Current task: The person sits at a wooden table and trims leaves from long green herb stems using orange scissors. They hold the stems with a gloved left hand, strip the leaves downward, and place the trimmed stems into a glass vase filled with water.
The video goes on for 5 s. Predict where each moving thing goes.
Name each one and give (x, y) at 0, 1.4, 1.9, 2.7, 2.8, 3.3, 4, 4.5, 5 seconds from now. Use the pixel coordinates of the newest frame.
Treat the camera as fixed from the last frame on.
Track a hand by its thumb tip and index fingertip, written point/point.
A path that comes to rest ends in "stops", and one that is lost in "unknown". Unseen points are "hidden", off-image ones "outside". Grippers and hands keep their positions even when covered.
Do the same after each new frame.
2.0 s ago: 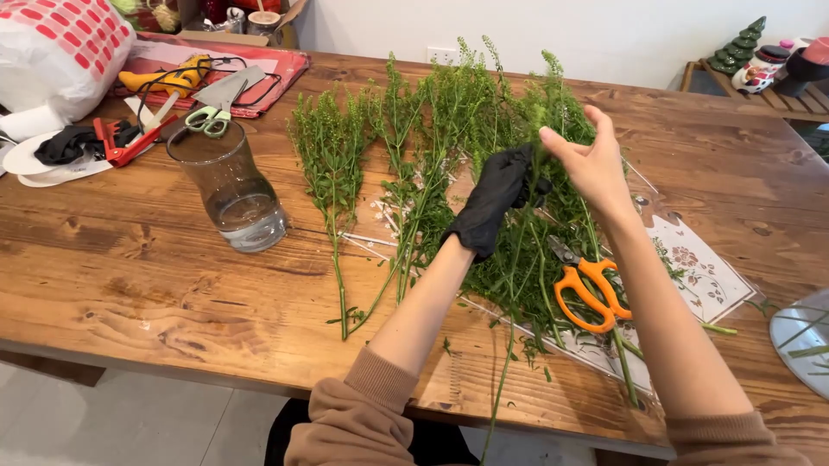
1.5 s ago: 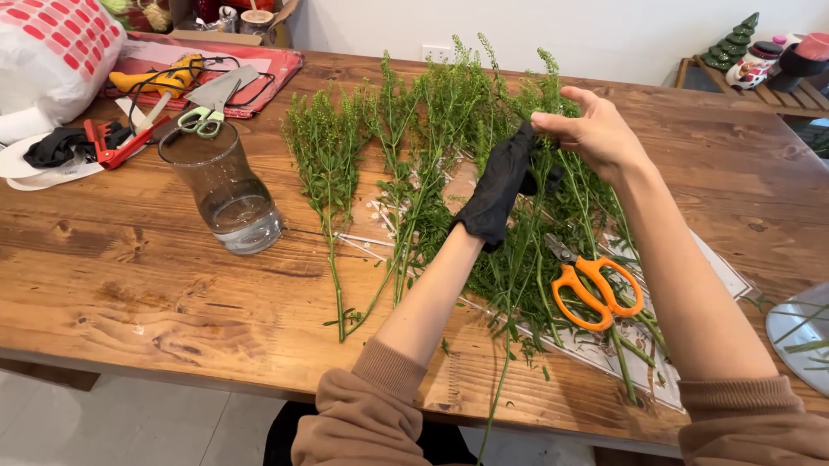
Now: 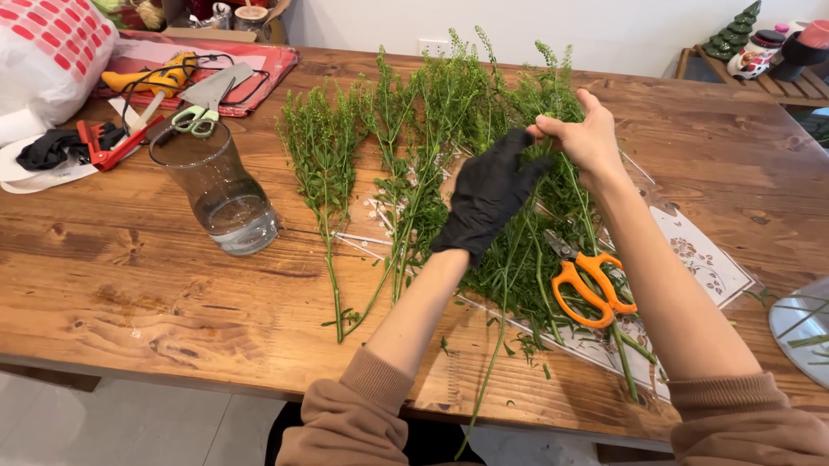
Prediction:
long green branching herb stem: (521, 236) (534, 228) (502, 205) (505, 234) (505, 235) (510, 244) (510, 229) (531, 215) (503, 214)
left hand: (551, 160)/(542, 135) (529, 235)/(524, 229) (512, 166)/(497, 177) (422, 136)/(432, 152) (435, 147)/(432, 159) (425, 147)/(423, 155) (523, 236)/(509, 220) (481, 211)/(479, 201) (499, 206)/(496, 215)
right hand: (538, 114)/(583, 89) (571, 127)/(614, 117) (519, 222)/(533, 207) (509, 270)/(539, 208) (510, 271)/(540, 208) (513, 281)/(540, 223) (520, 255)/(548, 214) (538, 240)/(560, 207) (523, 246)/(533, 218)

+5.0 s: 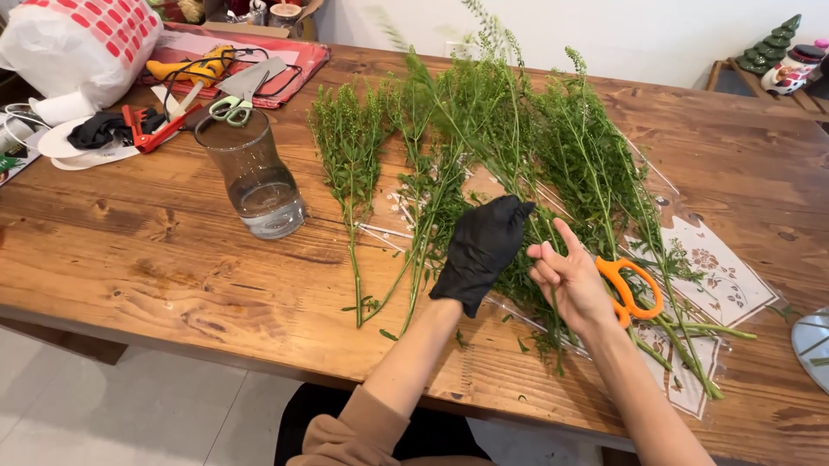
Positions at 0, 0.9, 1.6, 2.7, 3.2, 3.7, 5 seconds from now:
long green branching herb stem: (527, 214) (524, 223) (541, 228) (543, 252) (536, 248) (539, 245) (550, 248)
left hand: (524, 206)/(520, 214) (498, 143)/(496, 138) (558, 130)/(570, 137) (513, 219)/(507, 217) (538, 151)/(526, 158) (560, 156)/(553, 162) (566, 176)/(563, 179)
right hand: (546, 245)/(556, 220) (548, 288)/(546, 268) (537, 116)/(569, 69) (623, 134)/(651, 125) (556, 146)/(563, 122) (551, 134)/(578, 117) (550, 147)/(584, 114)

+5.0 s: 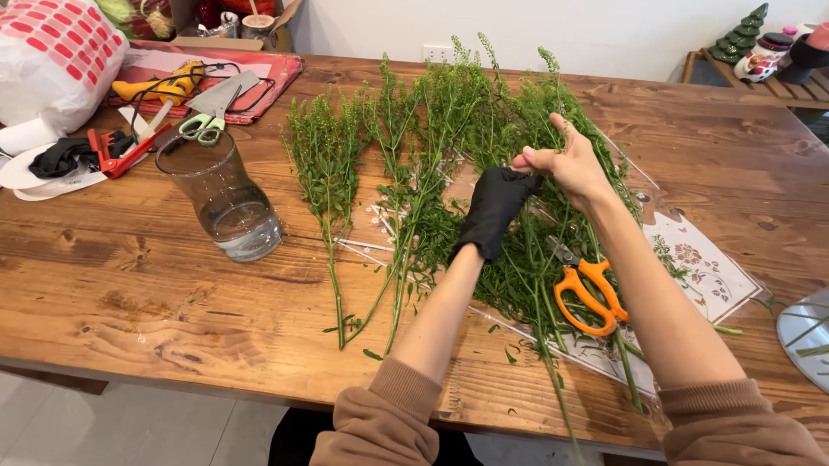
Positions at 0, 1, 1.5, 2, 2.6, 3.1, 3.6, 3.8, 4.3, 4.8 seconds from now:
long green branching herb stem: (531, 252) (486, 214) (494, 209) (507, 208) (505, 222) (509, 231) (520, 237) (514, 237) (521, 240) (522, 238)
left hand: (542, 179)/(539, 183) (487, 164)/(485, 179) (497, 151)/(489, 161) (517, 220)/(518, 201) (491, 181)/(490, 191) (517, 213)/(510, 209) (433, 164)/(448, 167) (479, 186)/(484, 187) (483, 206)/(489, 206) (496, 200)/(491, 198)
right hand: (524, 151)/(556, 115) (507, 213)/(546, 179) (492, 234)/(516, 203) (498, 243)/(523, 205) (506, 260)/(530, 216) (512, 262)/(532, 216) (521, 264)/(538, 221) (516, 264)/(531, 218) (524, 261)/(539, 219) (528, 257)/(545, 216)

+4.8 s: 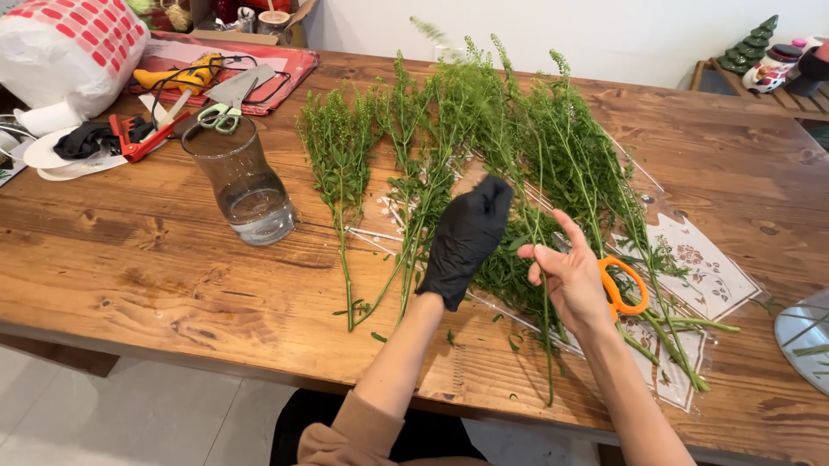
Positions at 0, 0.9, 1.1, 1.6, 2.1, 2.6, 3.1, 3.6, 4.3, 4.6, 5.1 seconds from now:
long green branching herb stem: (534, 230) (536, 225) (532, 225) (539, 228) (546, 232) (566, 258) (566, 254) (570, 239) (564, 234) (580, 237) (575, 210)
left hand: (511, 192)/(506, 191) (528, 217)/(528, 206) (524, 208)/(525, 234) (529, 225)/(521, 231) (540, 209)/(534, 206) (440, 154)/(432, 163) (485, 170)/(471, 167) (489, 217)/(482, 210) (546, 207)/(541, 180) (483, 185)/(497, 186) (580, 196)/(566, 202)
right hand: (539, 249)/(557, 212) (543, 253)/(556, 215) (536, 249)/(567, 212) (538, 252)/(588, 210) (541, 264)/(589, 217) (570, 294)/(616, 239) (578, 302)/(618, 242) (577, 284)/(624, 228) (569, 266)/(589, 217) (584, 264)/(599, 217) (576, 255)/(586, 231)

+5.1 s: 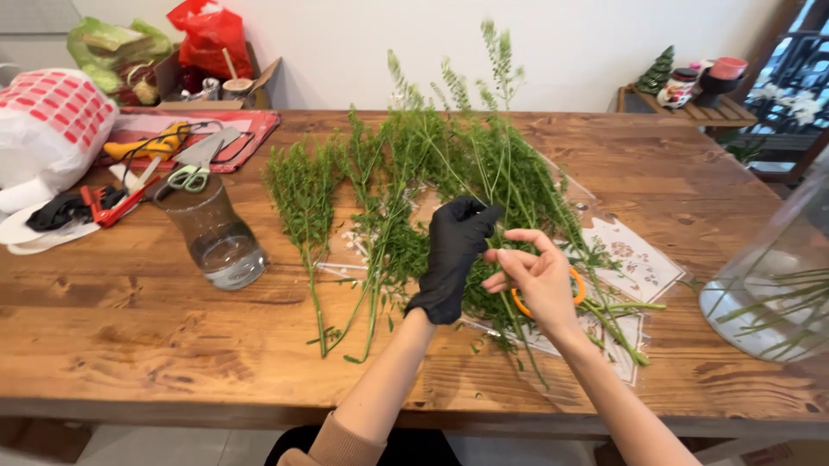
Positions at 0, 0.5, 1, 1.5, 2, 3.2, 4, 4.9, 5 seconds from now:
long green branching herb stem: (496, 217) (505, 185) outside outside hidden hidden hidden hidden hidden
leafy green branching herb stem: (364, 194) (364, 194) (364, 194) (364, 194) hidden (383, 178) (512, 189) (523, 209) (506, 212)
left hand: (499, 206)/(491, 212) (506, 178)/(501, 180) outside outside (501, 114)/(489, 131) (382, 183)/(383, 187) (521, 169)/(475, 150) (464, 192)/(447, 209) (477, 172)/(470, 175)
right hand: (501, 253)/(508, 234) (518, 242)/(516, 245) outside outside (787, 133)/(783, 114) (518, 261)/(534, 238) (506, 232)/(528, 202) (528, 224)/(546, 211) (511, 234)/(527, 219)

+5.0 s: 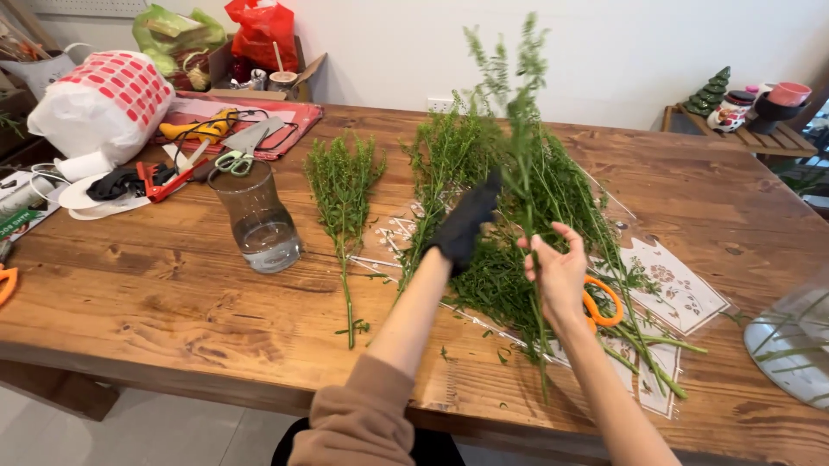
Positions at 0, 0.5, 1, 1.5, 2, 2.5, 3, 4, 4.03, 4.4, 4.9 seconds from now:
leafy green branching herb stem: (530, 217) (550, 186) (553, 202) (676, 174) (510, 240) (513, 246) (533, 254) (568, 235) (568, 234) (566, 236) (563, 240)
left hand: (504, 173)/(497, 176) (552, 177)/(556, 201) (553, 243)/(544, 251) (445, 282)/(459, 284) (466, 172)/(482, 177) (515, 197)/(522, 198) (556, 245)/(553, 255) (572, 163)/(572, 181) (579, 163)/(580, 181) (600, 171)/(600, 176) (574, 238)/(566, 259)
right hand: (534, 239)/(552, 225) (549, 182)/(578, 178) (565, 178)/(577, 181) (705, 154)/(704, 155) (513, 249)/(539, 238) (504, 185)/(541, 152) (564, 172)/(594, 155) (606, 180)/(640, 153) (603, 171)/(637, 153) (583, 157)/(614, 144) (601, 159)/(635, 150)

